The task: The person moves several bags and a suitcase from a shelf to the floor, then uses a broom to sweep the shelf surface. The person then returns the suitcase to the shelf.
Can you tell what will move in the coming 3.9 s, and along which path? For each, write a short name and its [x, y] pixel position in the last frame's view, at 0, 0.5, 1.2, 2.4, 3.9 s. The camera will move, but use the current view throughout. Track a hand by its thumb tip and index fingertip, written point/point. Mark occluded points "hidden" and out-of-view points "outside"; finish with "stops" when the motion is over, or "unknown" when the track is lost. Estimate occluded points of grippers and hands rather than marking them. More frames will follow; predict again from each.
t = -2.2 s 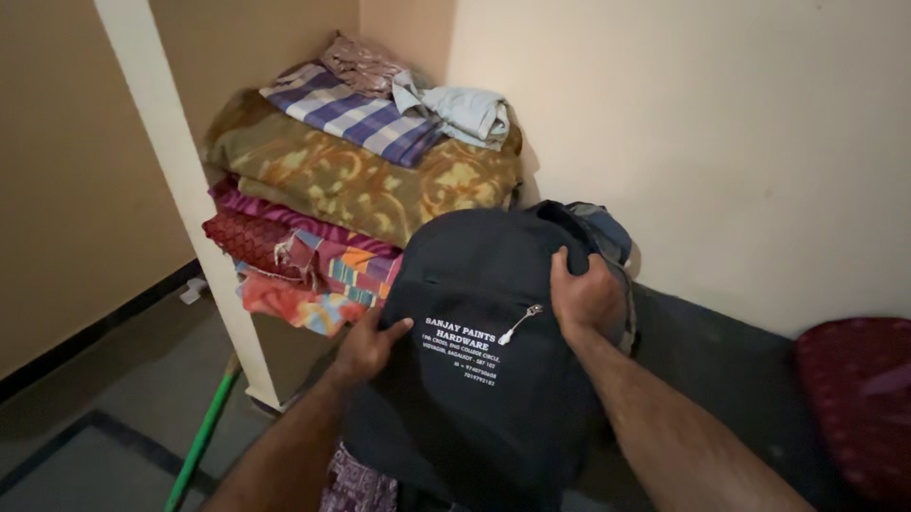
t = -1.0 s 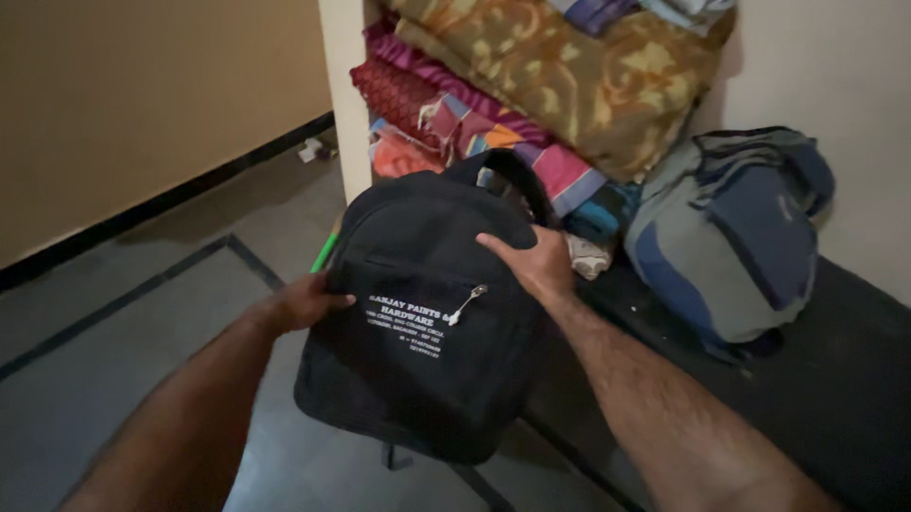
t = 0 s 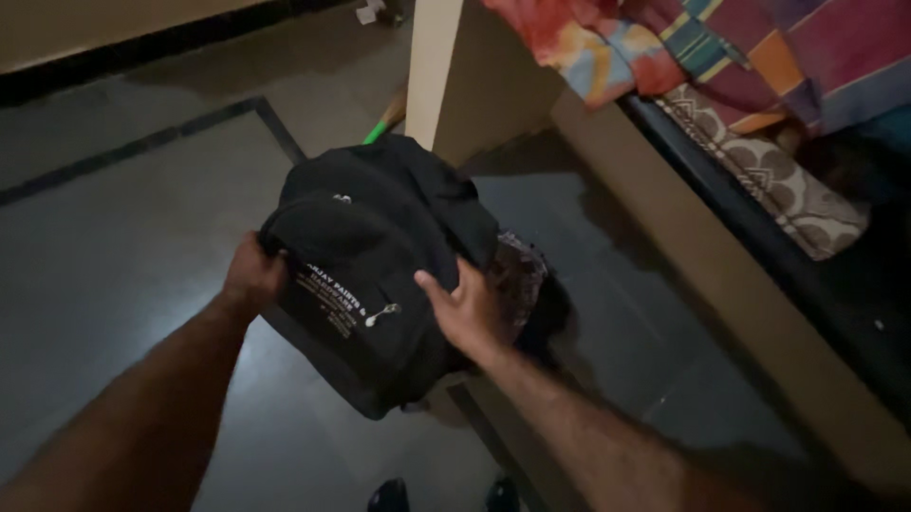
black backpack with white lettering: [377, 273] [365, 291] [369, 313] [386, 314] [869, 464]
left hand: [284, 252]/[274, 242] [281, 260]/[272, 252] [365, 302]/[338, 280] [414, 401]/[402, 336] outside
right hand: [416, 273]/[433, 259] [399, 299]/[410, 283] [387, 320]/[392, 312] [446, 342]/[468, 308] outside

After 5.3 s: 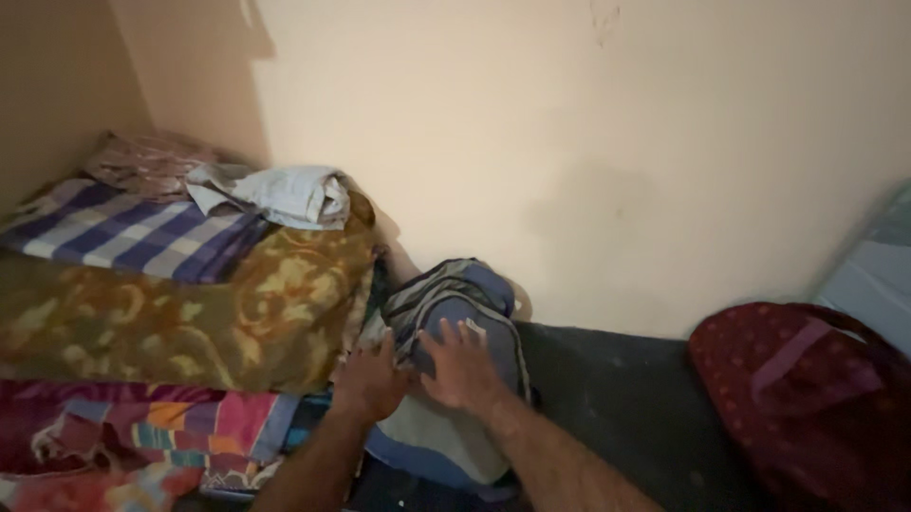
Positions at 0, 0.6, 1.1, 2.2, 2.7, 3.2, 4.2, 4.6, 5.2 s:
blue and grey backpack: [448, 373] [448, 375] [443, 380] [445, 416] [449, 419] [448, 426] [385, 471] outside outside
left hand: [413, 368]/[386, 328] [400, 426]/[375, 399] [384, 410]/[366, 416] outside [392, 425]/[377, 421] [395, 408]/[343, 368] [268, 489]/[271, 491] outside outside
right hand: [423, 379]/[423, 330] [437, 450]/[424, 380] [449, 410]/[427, 376] [417, 476]/[437, 460] [445, 403]/[457, 359] [472, 396]/[498, 370] [417, 405]/[435, 394] [343, 473]/[366, 472] outside

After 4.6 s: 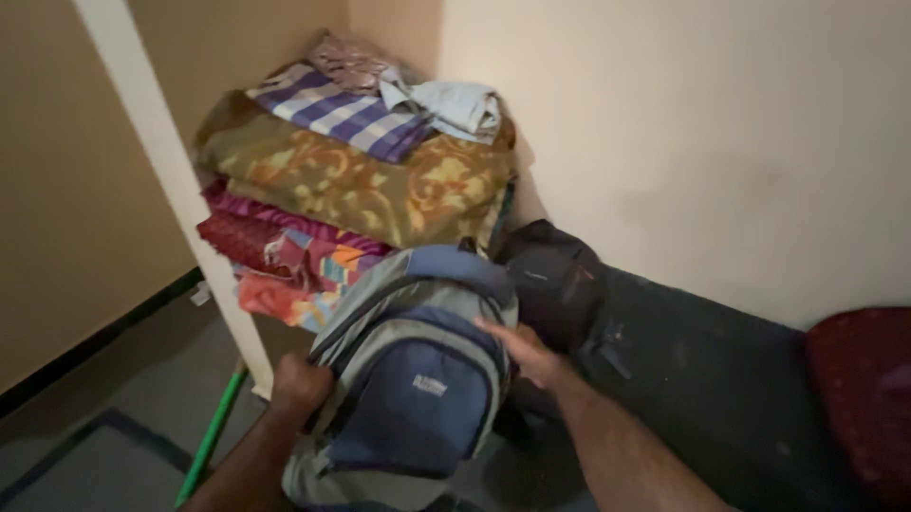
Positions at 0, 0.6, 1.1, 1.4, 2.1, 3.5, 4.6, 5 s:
blue and grey backpack: [408, 384] [257, 470] outside outside outside outside hidden hidden
left hand: [320, 367]/[320, 360] [143, 485]/[146, 473] outside outside outside outside [338, 316]/[309, 268] [430, 275]/[409, 232]
right hand: [479, 322]/[487, 336] [317, 396]/[345, 384] [223, 453]/[251, 433] [207, 493]/[240, 478] outside outside [348, 324]/[356, 280] [444, 263]/[456, 223]

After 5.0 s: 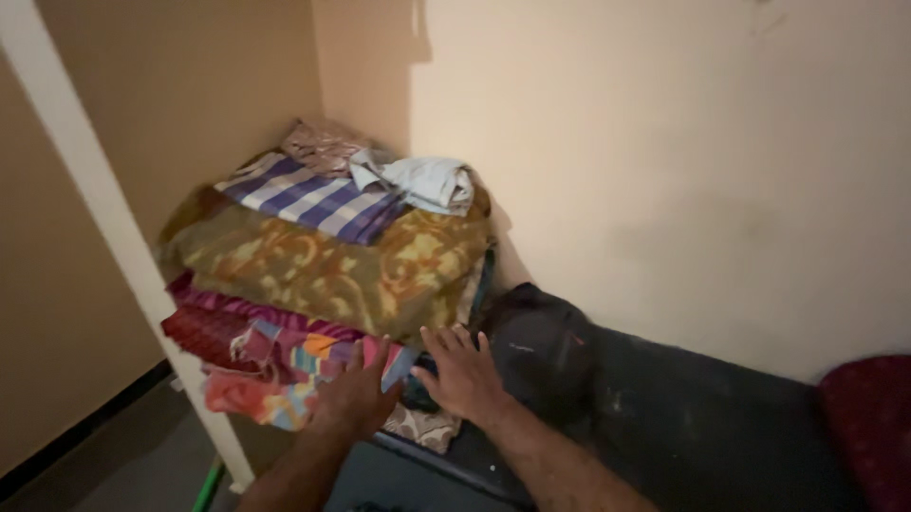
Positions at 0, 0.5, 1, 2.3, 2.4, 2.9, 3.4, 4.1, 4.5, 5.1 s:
small dark grey backpack: [541, 353] [541, 353] [541, 353] [549, 366] [546, 372] [551, 390] [541, 431] [532, 462] [525, 478] outside
left hand: [401, 385]/[380, 338] [486, 321]/[464, 280] [534, 317]/[515, 282] [543, 351]/[529, 341] [536, 364]/[514, 360] [540, 383]/[518, 375] [525, 439]/[507, 448] [525, 471]/[507, 454] [508, 497]/[491, 479] outside
right hand: [415, 372]/[426, 328] [496, 334]/[504, 293] [541, 335]/[553, 295] [543, 355]/[562, 345] [542, 361]/[560, 351] [549, 379]/[568, 377] [553, 409]/[571, 420] [550, 450]/[595, 415] [533, 476]/[580, 432] outside

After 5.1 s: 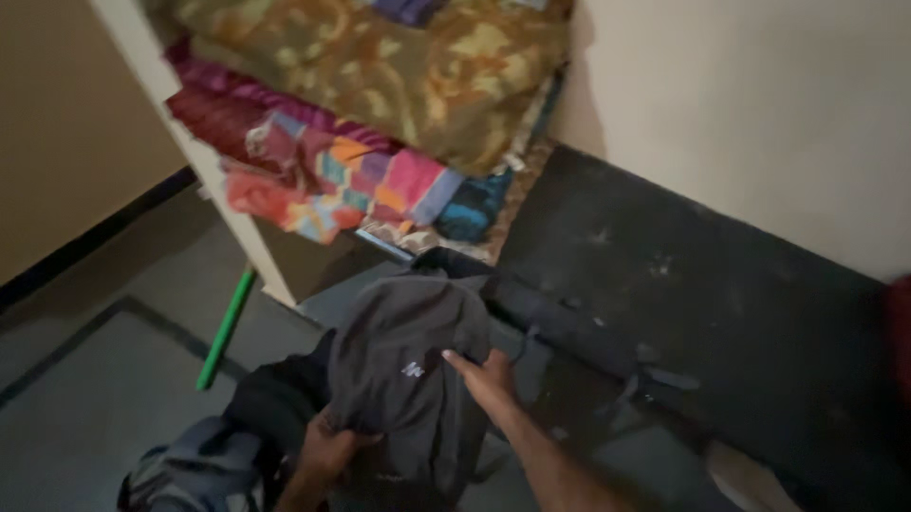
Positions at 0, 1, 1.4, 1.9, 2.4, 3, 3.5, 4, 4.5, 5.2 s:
small dark grey backpack: [410, 391] [302, 471] [286, 479] outside outside outside hidden hidden hidden hidden
left hand: [370, 432]/[367, 398] [273, 510]/[266, 496] [236, 492]/[240, 494] outside outside/[244, 498] [206, 452]/[174, 434] [202, 363]/[168, 331] [342, 296]/[312, 233] [578, 305]/[543, 239] [867, 286]/[828, 220]
right hand: [446, 355]/[459, 348] [333, 428]/[354, 436] [310, 443]/[330, 456] [334, 465]/[342, 477] [307, 506]/[314, 495] [256, 443]/[262, 410] [247, 377]/[256, 330] [382, 312]/[399, 259] [645, 315]/[660, 257] outside

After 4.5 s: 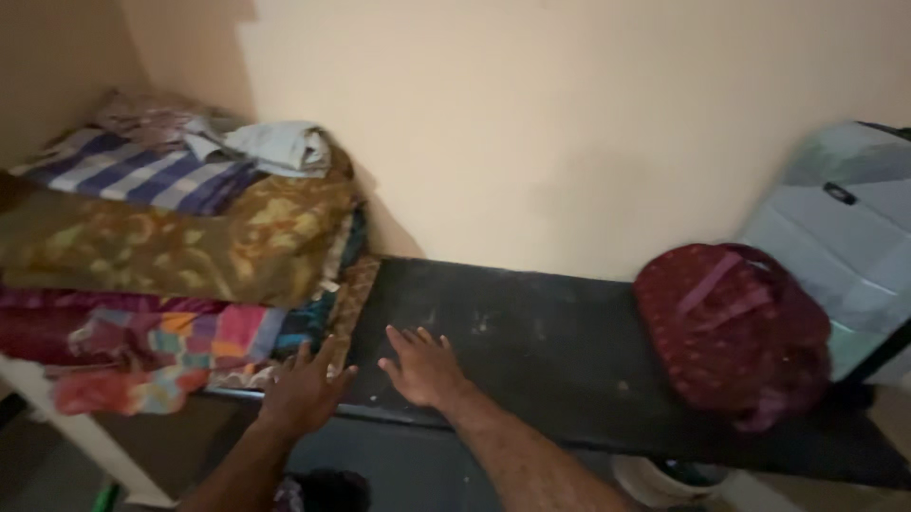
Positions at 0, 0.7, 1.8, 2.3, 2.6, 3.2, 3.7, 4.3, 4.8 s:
maroon dotted duffel bag: [733, 334] [733, 334] [733, 334] [731, 330] [723, 340] [689, 338] [568, 332] [486, 349] [488, 357]
left hand: [352, 374]/[326, 339] [519, 305]/[496, 274] [668, 282]/[649, 256] [776, 304]/[755, 266] [779, 330]/[768, 284] [766, 282]/[727, 277] [631, 268]/[581, 268] [522, 298]/[490, 312] [508, 311]/[490, 331]
right hand: [384, 365]/[392, 327] [546, 302]/[562, 277] [702, 284]/[727, 261] [787, 306]/[824, 274] [786, 301]/[814, 300] [743, 295]/[744, 298] [615, 302]/[611, 299] [528, 308]/[528, 302] [523, 307]/[521, 310]

